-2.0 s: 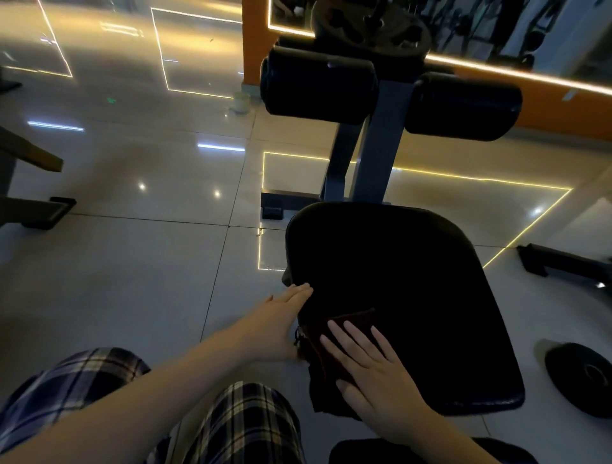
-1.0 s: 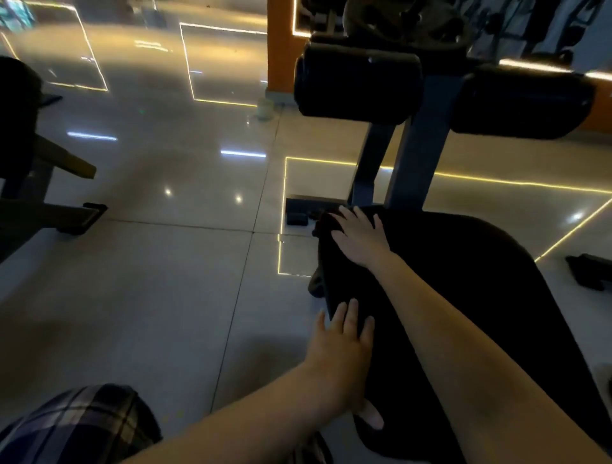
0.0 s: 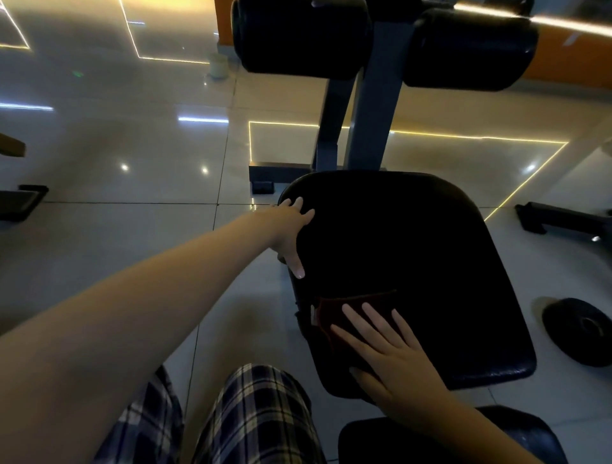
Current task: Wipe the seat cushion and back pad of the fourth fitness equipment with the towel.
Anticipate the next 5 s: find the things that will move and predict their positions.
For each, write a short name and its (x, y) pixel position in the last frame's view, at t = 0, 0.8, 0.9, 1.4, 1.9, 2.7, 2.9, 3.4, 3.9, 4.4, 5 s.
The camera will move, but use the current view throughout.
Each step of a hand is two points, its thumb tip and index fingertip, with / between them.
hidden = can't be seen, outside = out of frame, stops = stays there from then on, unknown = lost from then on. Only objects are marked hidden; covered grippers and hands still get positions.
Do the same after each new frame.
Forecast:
dark red towel: (349, 335) (329, 334) (326, 327) (319, 307) (323, 293) (329, 299) (321, 261) (313, 246) (266, 204) (256, 177) (240, 220)
left hand: (300, 273)/(314, 205) (287, 255)/(313, 206) (287, 255)/(313, 206) (288, 253)/(312, 206) (287, 250)/(313, 206) (290, 249)/(313, 205) (289, 247)/(313, 205) (318, 226)/(322, 189) (278, 133)/(275, 153) (236, 124)/(230, 152) (261, 228)/(268, 231)
right hand: (348, 362)/(335, 324) (322, 361)/(315, 322) (314, 350)/(309, 309) (314, 328)/(306, 284) (301, 305)/(310, 263) (312, 314)/(315, 275) (308, 264)/(314, 233) (322, 200)/(308, 212) (305, 206)/(297, 167) (309, 141)/(304, 138) (282, 177)/(271, 182)

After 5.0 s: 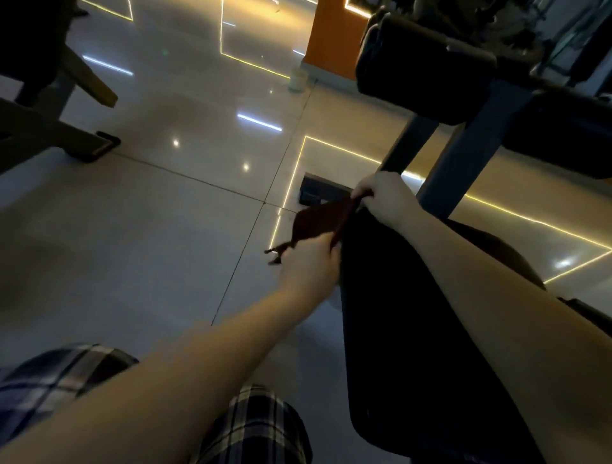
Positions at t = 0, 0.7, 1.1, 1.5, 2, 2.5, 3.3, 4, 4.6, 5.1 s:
dark red towel: (318, 226) (296, 286) (292, 316) (286, 308) (294, 285) (328, 227) (375, 215) (378, 244) (364, 250) (359, 253)
left hand: (338, 240)/(340, 245) (361, 235)/(349, 216) (299, 293)/(296, 289) (295, 326)/(305, 310) (306, 261)/(302, 261) (351, 213)/(355, 202) (360, 184)/(373, 172) (358, 283)/(367, 271) (390, 246)/(349, 206) (364, 233)/(344, 212)
right hand: (366, 197)/(352, 198) (361, 272)/(375, 220) (359, 273)/(373, 219) (357, 275)/(371, 219) (361, 273)/(373, 216) (358, 276)/(368, 220) (408, 179)/(404, 179) (401, 253)/(385, 249) (383, 270)/(382, 233) (375, 287)/(382, 218)

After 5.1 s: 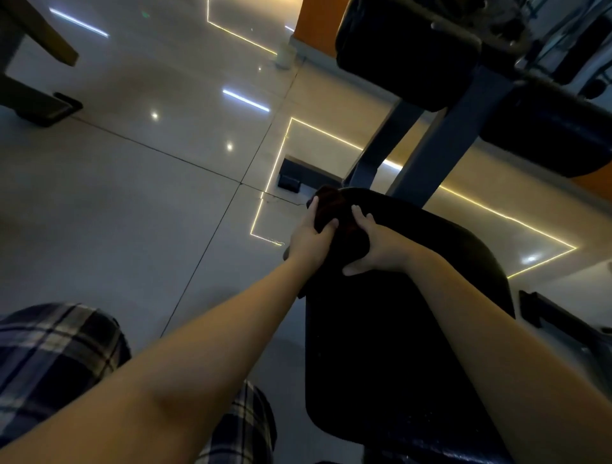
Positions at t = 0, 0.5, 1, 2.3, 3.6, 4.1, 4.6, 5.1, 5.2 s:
dark red towel: (327, 239) (320, 301) (324, 247) (317, 242) (333, 364) (339, 375) (333, 431) (389, 328) (427, 292)
left hand: (334, 219)/(316, 195) (331, 286)/(325, 256) (331, 222)/(314, 203) (335, 234)/(307, 208) (334, 339)/(330, 302) (331, 324)/(320, 298) (322, 364)/(340, 369) (383, 225)/(396, 243) (426, 186)/(421, 189)
right hand: (341, 274)/(354, 204) (343, 269)/(349, 209) (348, 270)/(346, 209) (333, 257)/(335, 214) (341, 255)/(338, 228) (375, 370)/(361, 318) (345, 431)/(342, 377) (391, 317)/(386, 304) (439, 271)/(441, 261)

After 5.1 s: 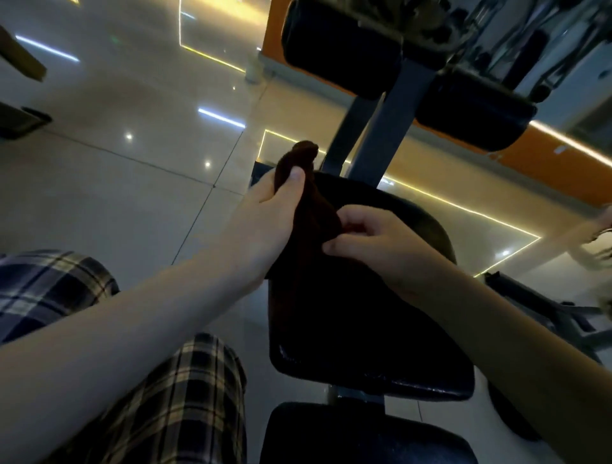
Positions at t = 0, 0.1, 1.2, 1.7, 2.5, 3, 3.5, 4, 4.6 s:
dark red towel: (304, 234) (322, 199) outside outside outside outside outside outside hidden
left hand: (300, 163)/(311, 176) (325, 126)/(329, 134) outside outside outside outside outside outside unknown
right hand: (319, 244)/(314, 234) (347, 196)/(346, 186) outside outside outside outside outside outside unknown

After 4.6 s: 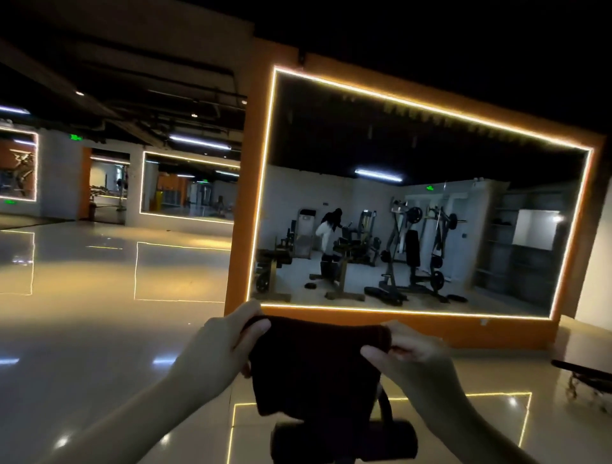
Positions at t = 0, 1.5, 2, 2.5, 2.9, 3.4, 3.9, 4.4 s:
dark red towel: (318, 368) (388, 279) (370, 268) (355, 258) (374, 295) (365, 362) outside outside
right hand: (366, 355)/(366, 358) (416, 241)/(406, 218) unknown

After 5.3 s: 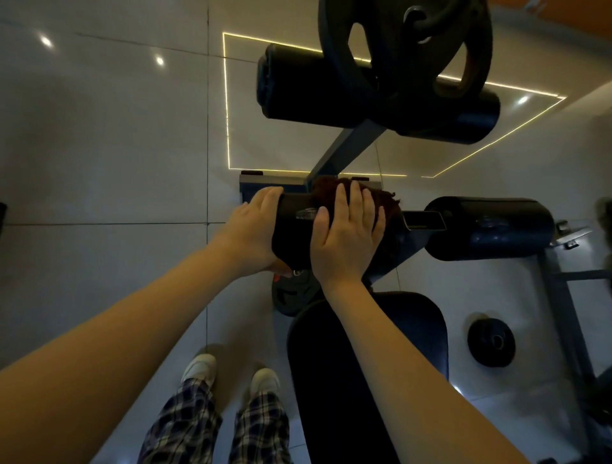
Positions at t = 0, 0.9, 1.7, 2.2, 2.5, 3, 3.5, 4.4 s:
dark red towel: (354, 215) (330, 213) (315, 217) (316, 214) (364, 208) (319, 212) (316, 219) (311, 226)
left hand: (295, 275)/(284, 192) (295, 268)/(285, 192) (292, 267)/(282, 186) (293, 261)/(282, 184) (292, 270)/(282, 191) (291, 270)/(280, 188) (293, 269)/(282, 190) (281, 262)/(271, 190)
right hand: (324, 205)/(341, 186) (312, 207)/(321, 191) (293, 209)/(298, 191) (285, 205)/(290, 193) (359, 206)/(362, 192) (301, 211)/(302, 192) (300, 221)/(301, 201) (289, 248)/(296, 215)

